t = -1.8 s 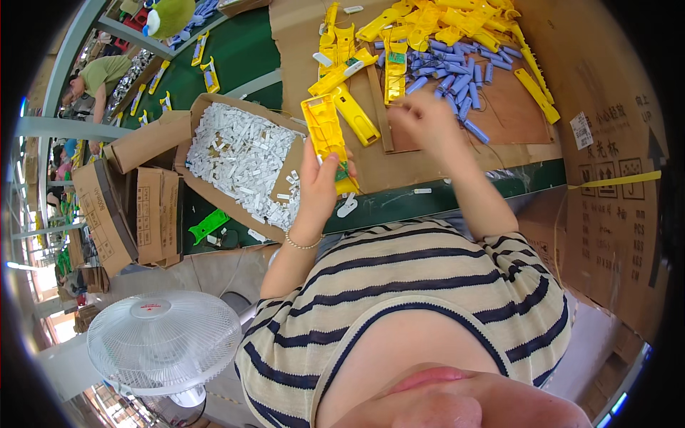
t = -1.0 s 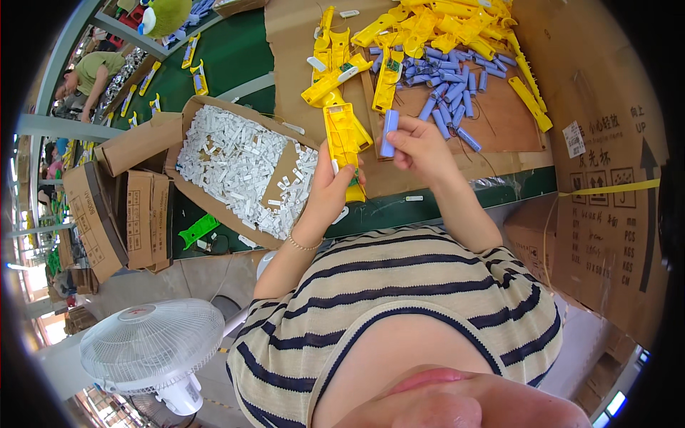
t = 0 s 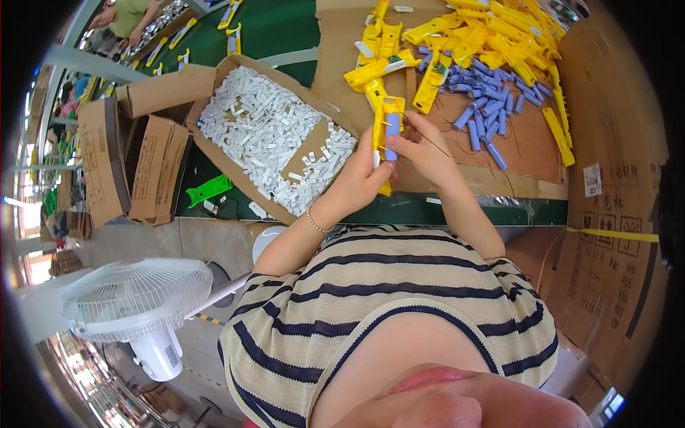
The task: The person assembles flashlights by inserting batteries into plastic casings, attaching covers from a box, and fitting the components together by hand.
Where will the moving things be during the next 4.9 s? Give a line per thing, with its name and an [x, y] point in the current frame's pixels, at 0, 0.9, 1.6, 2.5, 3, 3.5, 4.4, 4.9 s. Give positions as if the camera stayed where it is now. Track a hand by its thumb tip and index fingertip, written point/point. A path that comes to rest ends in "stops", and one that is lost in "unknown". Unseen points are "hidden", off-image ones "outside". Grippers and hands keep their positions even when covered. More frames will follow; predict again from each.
yellow flashlight casing: [387, 139] [416, 153] [386, 159] [396, 142] [396, 140] [401, 133] [399, 136] [420, 145]
purple cylindrical battery: [392, 137] [425, 140] [382, 150] [390, 140] [390, 139] [394, 134] [395, 129] [417, 141]
small white plastic cover: hidden hidden [340, 131] [382, 121] [386, 118] [388, 115] [396, 101] [402, 119]
left hand: [390, 163]/[390, 132] [263, 127]/[260, 119] [344, 141]/[341, 121] [369, 122]/[368, 122] [374, 121]/[365, 120] [378, 123]/[371, 121] [387, 99]/[379, 103] [399, 124]/[398, 117]
right hand: [388, 138]/[388, 123] [419, 142]/[415, 126] [377, 168]/[381, 143] [376, 154]/[390, 125] [375, 152]/[391, 123] [378, 145]/[397, 120] [382, 138]/[386, 119] [404, 173]/[402, 135]

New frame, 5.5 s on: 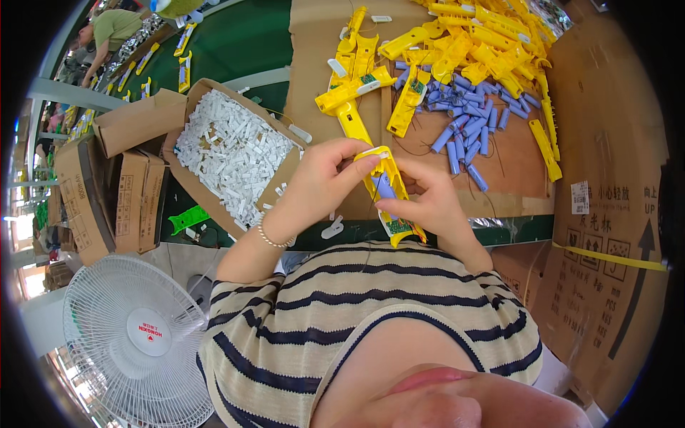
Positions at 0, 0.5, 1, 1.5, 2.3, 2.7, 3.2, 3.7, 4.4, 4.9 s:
yellow flashlight casing: [389, 195] [250, 43] [230, 62] stops
yellow flashlight casing: [354, 89] [354, 89] [357, 88] [288, 100] [281, 185] [307, 192] [314, 191] [299, 194] [357, 206] [349, 209]
purple cylindrical battery: [384, 189] [249, 42] [225, 67] stops
white wired light module: hidden hidden hidden hidden [418, 187] [442, 174] [437, 168] [441, 161] [384, 183] [340, 154]
left hand: [370, 161]/[371, 159] [247, 51]/[251, 51] [342, 113]/[328, 101] [287, 90]/[295, 55] [252, 143]/[287, 113] [280, 151]/[312, 125] [283, 156]/[317, 129] [262, 175]/[301, 126] [371, 191]/[379, 161] [374, 179]/[363, 158]
right hand: [381, 206]/[378, 171] [519, 169]/[520, 158] [512, 171]/[511, 164] [415, 166]/[426, 131] [404, 201]/[409, 190] [430, 186]/[421, 168] [429, 177]/[425, 165] [431, 171]/[432, 146] [389, 184]/[384, 168] [367, 218]/[359, 159]

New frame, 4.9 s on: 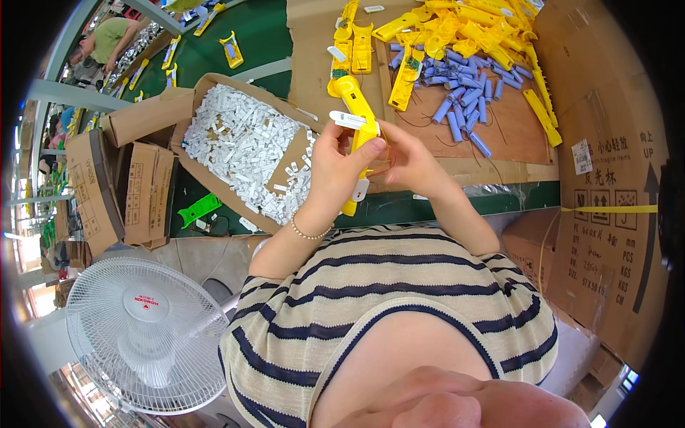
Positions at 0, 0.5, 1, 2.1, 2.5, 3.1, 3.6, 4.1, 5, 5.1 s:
yellow flashlight casing: [361, 160] [385, 175] [376, 161] [389, 195] [380, 147] [361, 130] [360, 140] [364, 135] [359, 131] [359, 131]
purple cylindrical battery: [441, 110] [441, 110] [441, 110] [441, 110] [441, 110] [441, 110] [439, 112] [414, 138] [401, 153] [404, 152]
white wired light module: [347, 120] [368, 127] [376, 122] [376, 145] [386, 102] hidden hidden hidden hidden hidden
left hand: [381, 140]/[368, 124] [351, 144]/[351, 132] [374, 137]/[373, 115] [387, 170]/[390, 111] [387, 164]/[383, 123] [368, 143]/[367, 125] [362, 147]/[368, 128] [366, 147]/[373, 127] [368, 142]/[363, 122] [368, 142]/[363, 121]
right hand: [378, 178]/[365, 125] [392, 178]/[366, 131] [379, 163]/[378, 110] [401, 188]/[362, 155] [386, 149]/[391, 110] [375, 166]/[384, 164] [447, 117]/[438, 108] [389, 145]/[390, 139] [376, 153]/[377, 153] [378, 152]/[378, 152]

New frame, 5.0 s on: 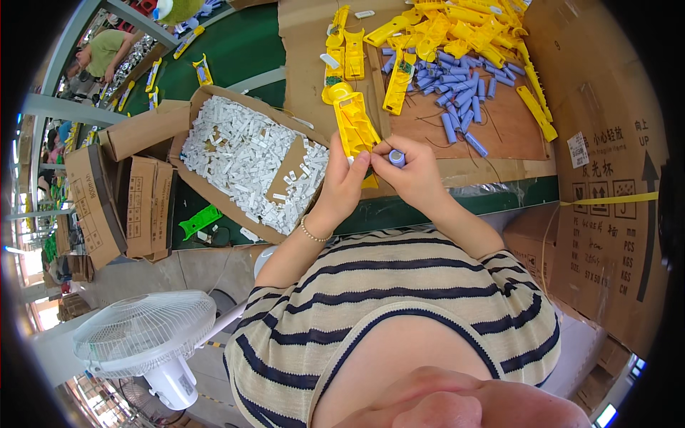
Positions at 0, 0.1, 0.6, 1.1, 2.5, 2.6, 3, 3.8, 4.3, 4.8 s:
yellow flashlight casing: [355, 137] [355, 137] [351, 134] [358, 143] [374, 155] [376, 155] [413, 143] [375, 148] [370, 144] [367, 151]
purple cylindrical battery: [397, 157] [400, 156] [390, 163] [395, 134] [375, 153] [376, 153] [417, 131] [373, 161] [370, 153] [365, 154]
small white plastic cover: hidden hidden hidden hidden hidden hidden hidden [325, 152] [355, 144] [356, 136]
left hand: [364, 148]/[359, 127] [364, 147]/[359, 127] [363, 149]/[358, 126] [372, 155]/[360, 125] [384, 181]/[370, 131] [385, 183]/[361, 125] [250, 138]/[250, 133] [313, 156]/[304, 147] [344, 153]/[338, 145] [345, 146]/[340, 142]
right hand: [373, 158]/[373, 158] [374, 157]/[375, 157] [368, 168]/[369, 165] [393, 137]/[390, 113] [372, 151]/[362, 138] [373, 149]/[363, 136] [415, 126]/[406, 119] [364, 175]/[371, 138] [365, 166]/[371, 130] [361, 170]/[369, 134]

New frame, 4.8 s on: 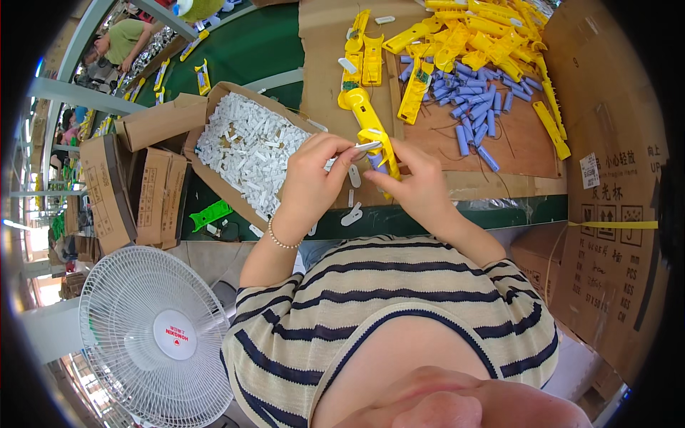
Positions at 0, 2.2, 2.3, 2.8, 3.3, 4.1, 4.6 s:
yellow flashlight casing: [380, 158] [244, 53] stops
yellow flashlight casing: [352, 70] [354, 66] [342, 67] [318, 37] [290, 53] [300, 83] [343, 120]
yellow flashlight casing: [371, 61] [371, 61] [371, 61] [324, 118] [376, 126] [370, 98] [370, 98]
purple cylindrical battery: [377, 162] [242, 55] stops
white wired light module: hidden hidden hidden hidden hidden [386, 148] [445, 122]
left hand: [356, 154]/[351, 150] [353, 97]/[343, 78] [343, 94]/[331, 69] [309, 53]/[319, 44] [281, 51]/[302, 53] [286, 89]/[320, 81] [331, 125]/[350, 123]
right hand: [371, 179]/[381, 144] [453, 179]/[454, 164] [451, 191]/[450, 178] [408, 148]/[418, 113] [358, 125]/[361, 83] [373, 162]/[367, 162] [439, 134]/[430, 113]

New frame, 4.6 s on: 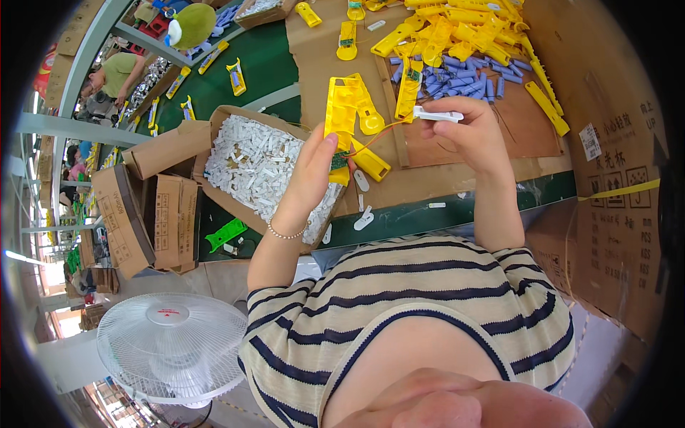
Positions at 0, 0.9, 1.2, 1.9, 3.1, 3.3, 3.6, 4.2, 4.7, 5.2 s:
yellow flashlight casing: [339, 126] [354, 150] [336, 144] [320, 138] [360, 138] [384, 147] [390, 152] [400, 167] [410, 185] [399, 170]
white wired light module: [438, 114] [468, 186] [449, 134] [435, 132] [416, 152] [410, 147] [422, 139] [396, 143] [401, 158] [398, 139]
left hand: [330, 134]/[349, 130] [342, 149]/[365, 143] [323, 147]/[347, 140] [312, 146]/[329, 132] [352, 156]/[362, 140] [379, 171]/[382, 147] [386, 182]/[386, 153] [401, 186]/[386, 150] [383, 177]/[384, 165] [408, 176]/[394, 137]
right hand: [434, 127]/[423, 108] [491, 177]/[491, 174] [457, 134]/[458, 124] [447, 138]/[437, 130] [431, 173]/[417, 181] [426, 161]/[421, 177] [446, 137]/[438, 161] [410, 153]/[407, 118] [418, 171]/[400, 136] [406, 154]/[398, 120]

